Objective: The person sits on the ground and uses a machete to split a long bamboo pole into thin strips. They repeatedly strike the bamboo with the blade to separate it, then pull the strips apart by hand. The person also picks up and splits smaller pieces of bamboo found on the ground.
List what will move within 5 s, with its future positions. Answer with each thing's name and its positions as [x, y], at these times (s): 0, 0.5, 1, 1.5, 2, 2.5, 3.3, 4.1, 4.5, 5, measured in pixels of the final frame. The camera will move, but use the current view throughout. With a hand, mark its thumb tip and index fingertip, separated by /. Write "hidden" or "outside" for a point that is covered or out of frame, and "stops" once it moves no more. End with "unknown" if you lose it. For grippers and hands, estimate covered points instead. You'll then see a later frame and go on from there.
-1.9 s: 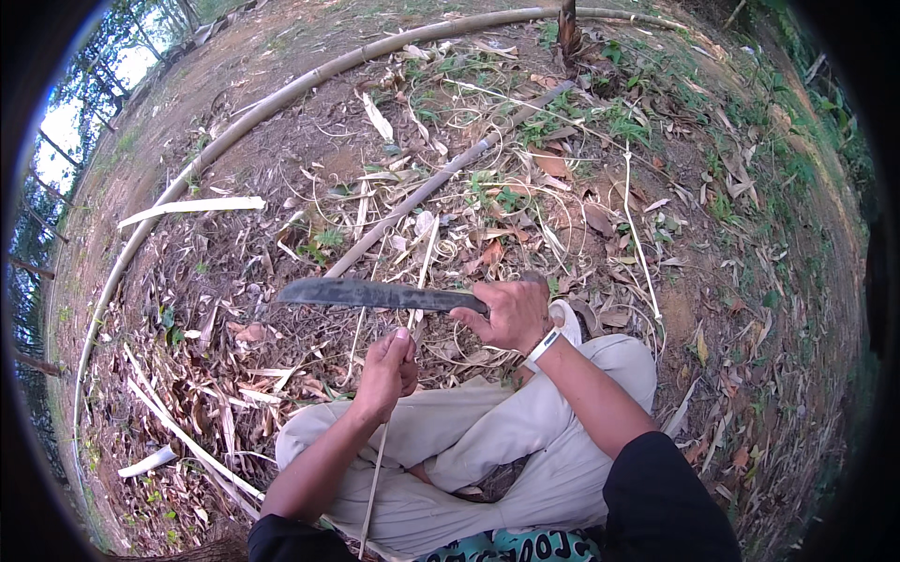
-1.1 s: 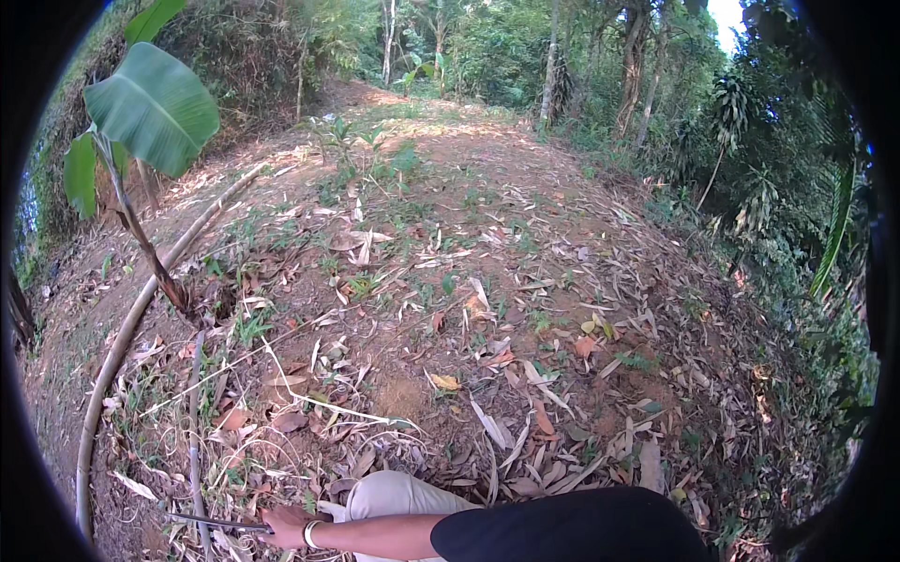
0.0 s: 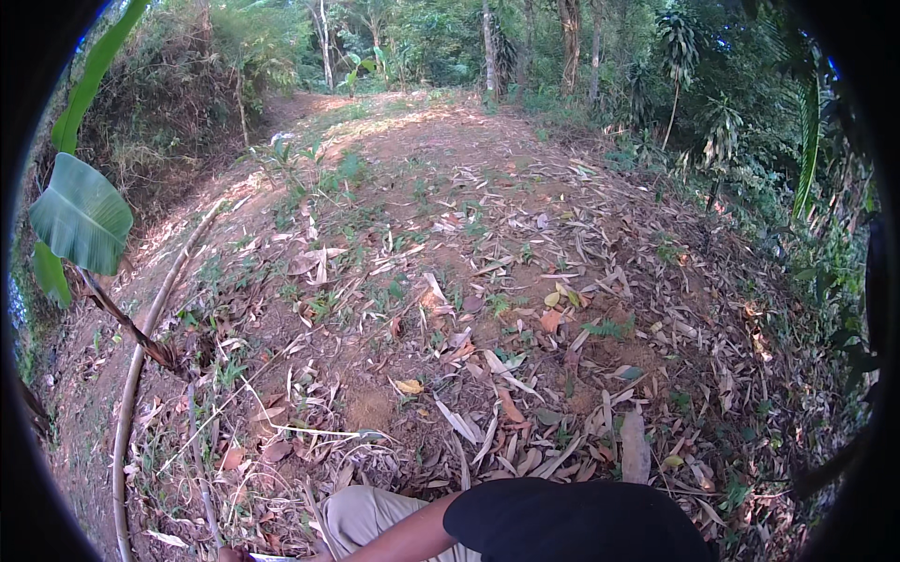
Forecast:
machete with wooden handle: [270, 558] outside outside outside outside [279, 560] [197, 461] [263, 349] [215, 370] [198, 473]
long thin bamboo strip: [318, 517] outside outside outside outside outside hidden hidden hidden hidden
left hand: [238, 531]/[243, 537] [228, 539]/[231, 535] [237, 558]/[246, 555] outside unknown
right hand: outside outside outside outside [252, 516]/[255, 505] [316, 560]/[308, 551] [237, 479]/[227, 474] [267, 391]/[273, 388] [241, 414]/[252, 415] [236, 485]/[236, 467]

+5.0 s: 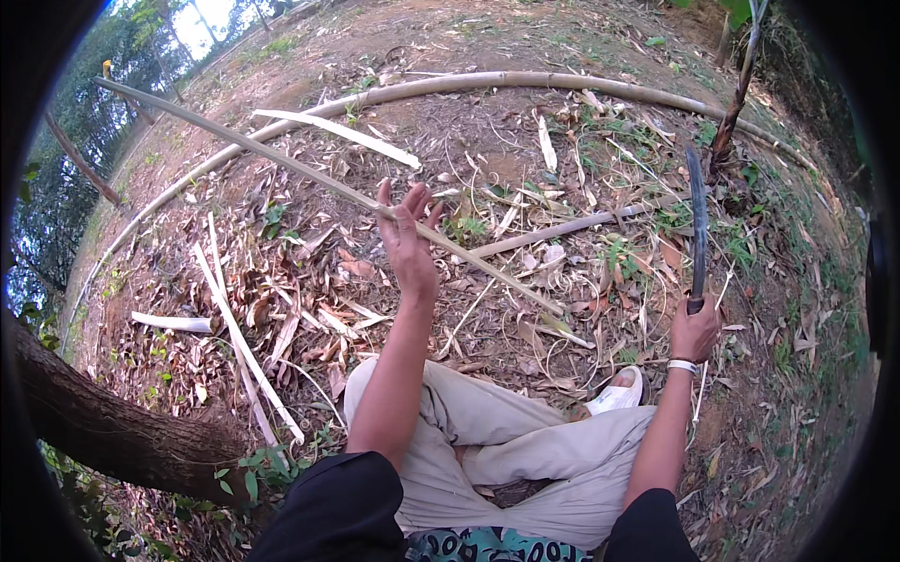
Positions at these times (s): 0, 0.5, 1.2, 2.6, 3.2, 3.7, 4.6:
machete with wooden handle: [699, 253] [605, 277] [519, 301] [479, 261] [531, 277] [505, 286] [535, 295]
long thin bamboo strip: [359, 198] [367, 257] [473, 339] [494, 266] [473, 267] [407, 249] [376, 241]
left hand: [399, 209]/[388, 186] [285, 259]/[325, 236] [361, 377]/[430, 338] [312, 251]/[406, 233] [310, 255]/[398, 240] [291, 243]/[365, 220] [295, 241]/[359, 214]
right hand: [684, 296]/[702, 300] [609, 308]/[604, 322] [528, 348]/[529, 365] [510, 320]/[508, 341] [535, 312]/[531, 334] [527, 332]/[525, 351] [567, 334]/[580, 341]

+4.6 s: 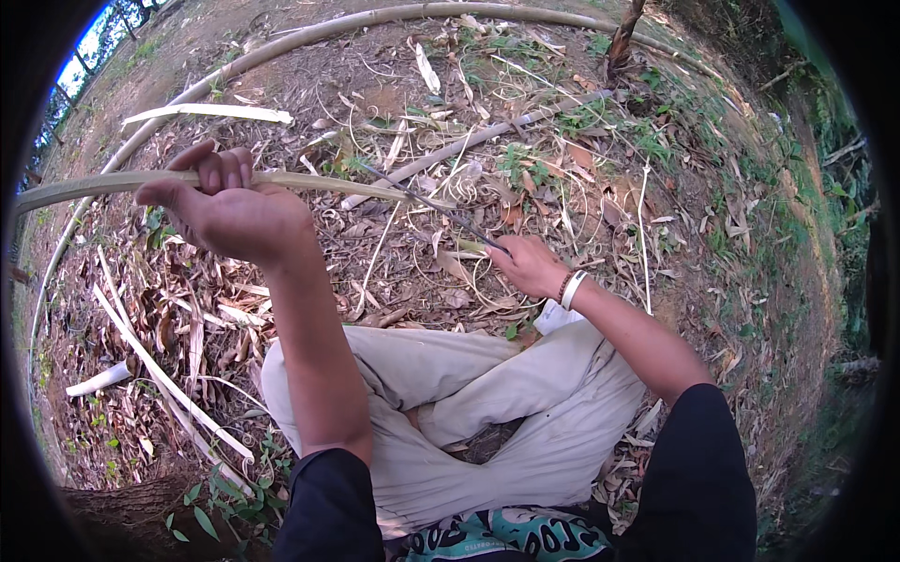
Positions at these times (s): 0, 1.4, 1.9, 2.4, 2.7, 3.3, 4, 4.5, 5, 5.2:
machete with wooden handle: [450, 216] [385, 235] [483, 238] [505, 233] [496, 237] [505, 226] stops
long thin bamboo strip: [232, 178] [257, 193] [233, 212] hidden [210, 195] [222, 332] stops
left hand: [139, 212]/[208, 151] [146, 214]/[220, 185] [117, 246]/[186, 229] [87, 106]/[105, 123] [222, 192]/[219, 202] [193, 353]/[188, 358] [223, 419]/[222, 436] [225, 416]/[228, 421] [214, 444]/[208, 451] [226, 448]/[219, 457]
right hand: [496, 253]/[512, 258] [451, 279]/[460, 283] [513, 260]/[526, 268] [521, 252]/[541, 268] [519, 250]/[539, 260] [528, 254]/[544, 254] stops

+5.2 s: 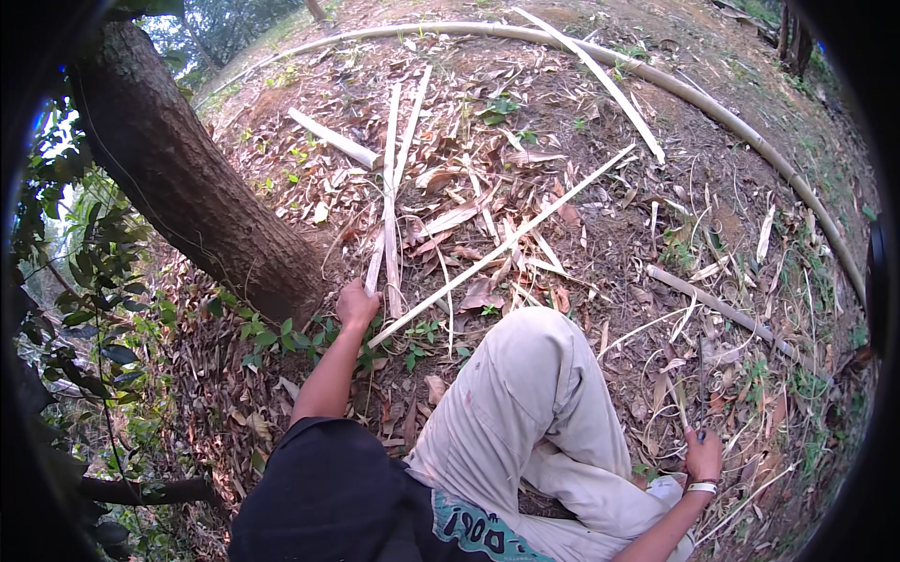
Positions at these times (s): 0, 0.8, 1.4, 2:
left hand: [375, 291]/[361, 288] [366, 289]/[362, 294] [406, 288]/[381, 288] [383, 285]/[383, 287]

